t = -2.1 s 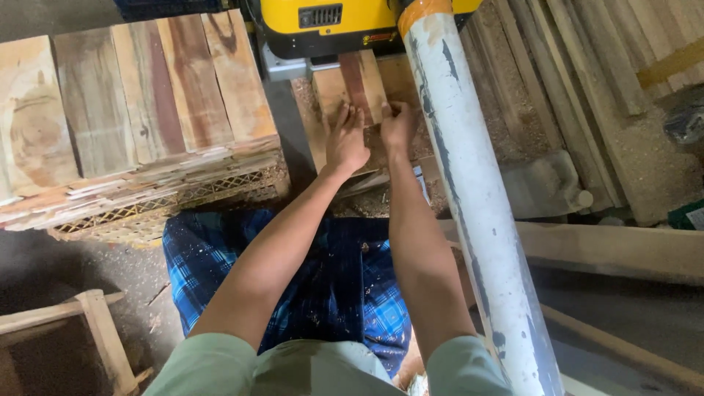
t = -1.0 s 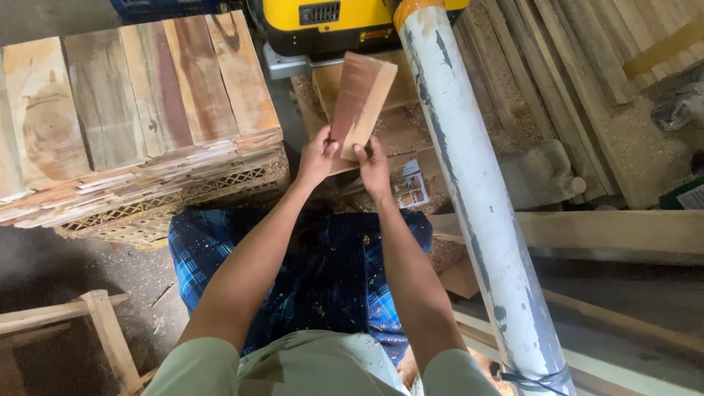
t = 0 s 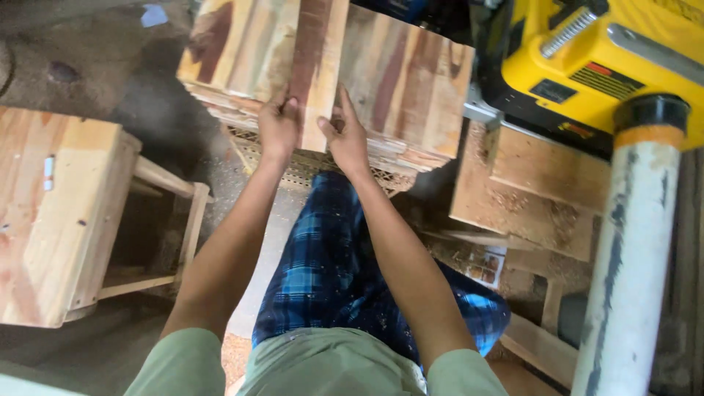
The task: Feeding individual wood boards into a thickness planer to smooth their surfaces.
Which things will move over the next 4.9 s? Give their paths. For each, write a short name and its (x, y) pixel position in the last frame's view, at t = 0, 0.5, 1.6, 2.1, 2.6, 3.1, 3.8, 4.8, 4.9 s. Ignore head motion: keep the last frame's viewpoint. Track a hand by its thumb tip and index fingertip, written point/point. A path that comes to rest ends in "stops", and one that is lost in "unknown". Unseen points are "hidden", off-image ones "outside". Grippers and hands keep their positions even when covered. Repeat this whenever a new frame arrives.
narrow dark red and pale wood board: (317, 61) (238, 40) (216, 11) (214, 4) (208, 5) (209, 7) (206, 5) (216, 15) (216, 15)
left hand: (294, 97)/(292, 81) (216, 64)/(223, 51) (214, 42)/(205, 64) (213, 44)/(196, 45) (208, 46)/(189, 22) (206, 45)/(180, 21) (204, 40)/(183, 31) (428, 119)/(431, 98) (456, 138)/(459, 115)
right hand: (321, 119)/(343, 88) (236, 121)/(249, 68) (210, 89)/(223, 47) (208, 89)/(219, 48) (204, 88)/(215, 43) (202, 85)/(214, 41) (212, 89)/(219, 45) (457, 143)/(483, 126) (478, 161)/(503, 148)

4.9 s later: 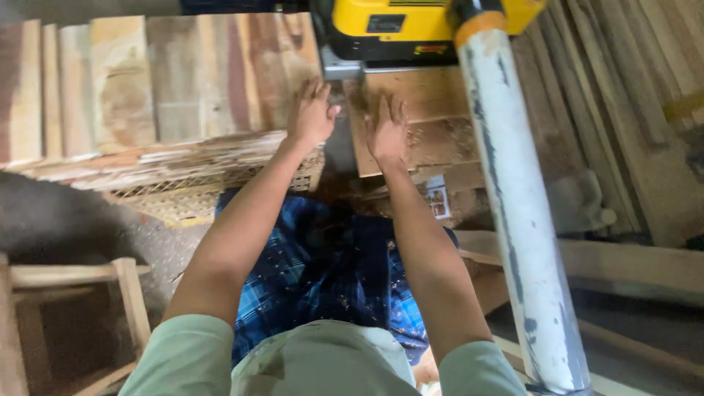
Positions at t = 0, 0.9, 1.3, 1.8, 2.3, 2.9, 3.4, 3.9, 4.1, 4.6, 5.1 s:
wide pale wood board with reddish end: hidden (412, 73) (412, 73) (411, 82) (406, 97) (415, 130) (405, 103) (393, 106) (343, 96) (141, 105) (66, 104)
left hand: (334, 106)/(328, 84) (383, 127)/(389, 115) (381, 129)/(388, 113) (394, 115)/(397, 91) (381, 148)/(379, 120) (388, 154)/(386, 143) (382, 128)/(374, 106) (368, 134)/(361, 114) (325, 138)/(315, 117) (136, 129)/(129, 117) (40, 115)/(39, 114)
right hand: (366, 118)/(381, 97) (392, 111)/(384, 97) (457, 105)/(461, 108) (407, 109)/(419, 93) (403, 127)/(409, 131) (410, 153)/(413, 144) (412, 142)/(418, 124) (397, 143)/(394, 132) (357, 130)/(352, 119) (166, 182)/(175, 114) (86, 168)/(93, 108)

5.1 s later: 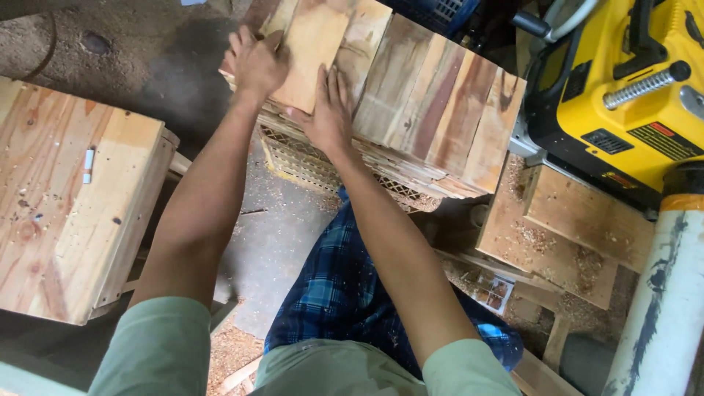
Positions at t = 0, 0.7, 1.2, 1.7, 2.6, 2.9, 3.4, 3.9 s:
left hand: (284, 47)/(280, 44) (281, 57)/(274, 36) (269, 53)/(266, 30) (294, 57)/(268, 21) (288, 56)/(264, 18) (285, 53)/(257, 10) (284, 54)/(260, 10) (294, 64)/(284, 36)
right hand: (285, 108)/(324, 64) (287, 103)/(322, 65) (289, 106)/(321, 68) (293, 106)/(319, 73) (294, 107)/(316, 72) (294, 105)/(314, 70) (295, 105)/(313, 70) (311, 115)/(317, 78)

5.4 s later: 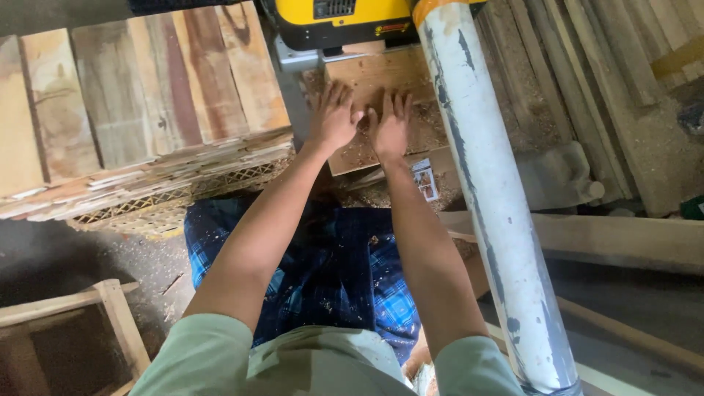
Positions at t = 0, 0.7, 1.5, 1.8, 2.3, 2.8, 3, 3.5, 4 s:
pale wood board with knot and gray streak: (363, 48) (363, 48) (377, 69) (373, 81) (359, 131) (376, 111) (380, 126) (217, 92) (70, 114)
left hand: (362, 112)/(352, 90) (334, 85)/(331, 66) (370, 115)/(365, 85) (368, 130)/(360, 101) (341, 145)/(333, 143) (348, 130)/(344, 113) (347, 134)/(347, 126) (202, 127)/(200, 116) (51, 143)/(63, 133)
right hand: (369, 109)/(386, 90) (403, 76)/(411, 79) (381, 104)/(390, 92) (378, 116)/(383, 110) (363, 151)/(373, 145) (374, 139)/(377, 124) (372, 147)/(374, 134) (237, 130)/(247, 98) (99, 145)/(110, 111)

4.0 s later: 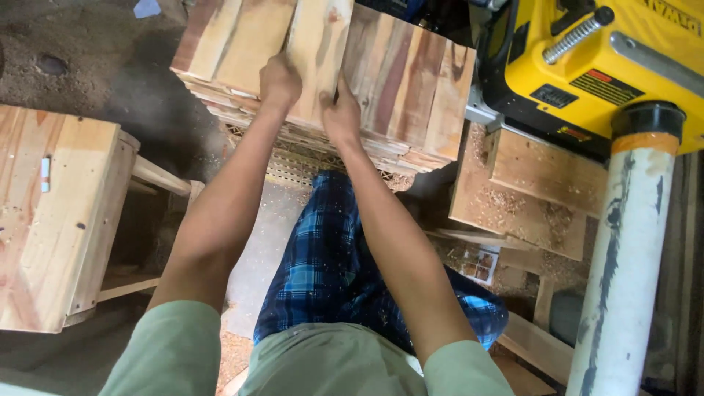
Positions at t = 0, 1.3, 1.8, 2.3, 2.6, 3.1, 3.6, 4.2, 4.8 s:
pale wood board with knot and gray streak: (318, 55) (311, 49) (312, 47) (311, 48) (312, 46) (311, 39) stops
left hand: (283, 66)/(291, 62) (268, 101)/(280, 66) (272, 102)/(280, 63) (279, 104)/(282, 66) (282, 103)/(282, 64) (333, 113)/(322, 84) (453, 162)/(457, 136) (488, 185)/(510, 169) (485, 182)/(506, 169)
right hand: (325, 90)/(344, 69) (293, 107)/(313, 67) (291, 106)/(313, 70) (291, 107)/(312, 71) (294, 107)/(312, 72) (348, 122)/(360, 97) (465, 163)/(486, 150) (494, 189)/(524, 174) (495, 189)/(523, 174)

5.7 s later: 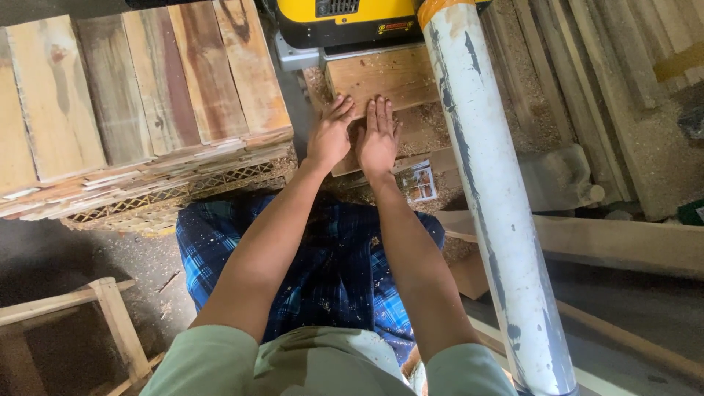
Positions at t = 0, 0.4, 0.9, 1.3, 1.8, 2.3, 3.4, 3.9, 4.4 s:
brown wood board with white edge stripe: hidden (371, 50) (371, 50) (372, 62) (373, 70) (362, 97) (353, 105) (168, 113) (103, 102)
left hand: (345, 130)/(355, 107) (344, 130)/(355, 106) (346, 116)/(351, 102) (351, 84)/(353, 62) (367, 105)/(359, 89) (343, 141)/(334, 128) (331, 137)/(328, 131) (157, 131)/(157, 124) (95, 143)/(78, 121)
right hand: (360, 132)/(373, 103) (360, 131)/(372, 103) (383, 107)/(382, 93) (384, 78)/(396, 47) (379, 89)/(389, 82) (369, 124)/(381, 124) (368, 143)/(364, 134) (200, 186)/(211, 128) (141, 170)/(142, 121)

